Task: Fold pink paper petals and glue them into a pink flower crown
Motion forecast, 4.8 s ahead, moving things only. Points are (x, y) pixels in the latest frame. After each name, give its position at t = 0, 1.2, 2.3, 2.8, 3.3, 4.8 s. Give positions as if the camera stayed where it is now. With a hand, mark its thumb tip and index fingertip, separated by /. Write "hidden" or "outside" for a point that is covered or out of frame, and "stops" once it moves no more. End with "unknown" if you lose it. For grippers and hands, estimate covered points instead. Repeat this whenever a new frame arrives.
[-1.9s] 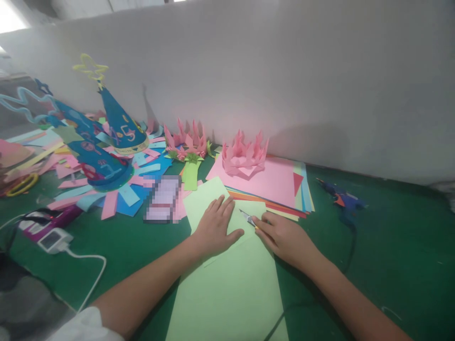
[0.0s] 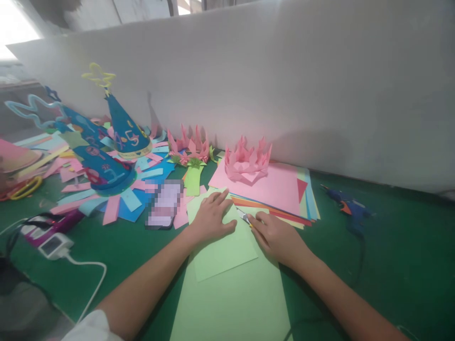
yellow utility knife: (252, 224) (247, 215) (241, 201) (278, 206) (285, 212) (285, 212)
large light green paper sheet: (232, 295) (232, 295) (232, 295) (232, 295) (233, 295) (230, 254)
left hand: (235, 222)/(234, 205) (232, 210)/(231, 192) (232, 210)/(227, 191) (231, 209)/(228, 201) (228, 205)/(225, 196) unknown
right hand: (254, 227)/(248, 216) (246, 218)/(244, 210) (246, 207)/(243, 198) (270, 216)/(267, 208) (262, 229)/(255, 217) (283, 268)/(268, 281)

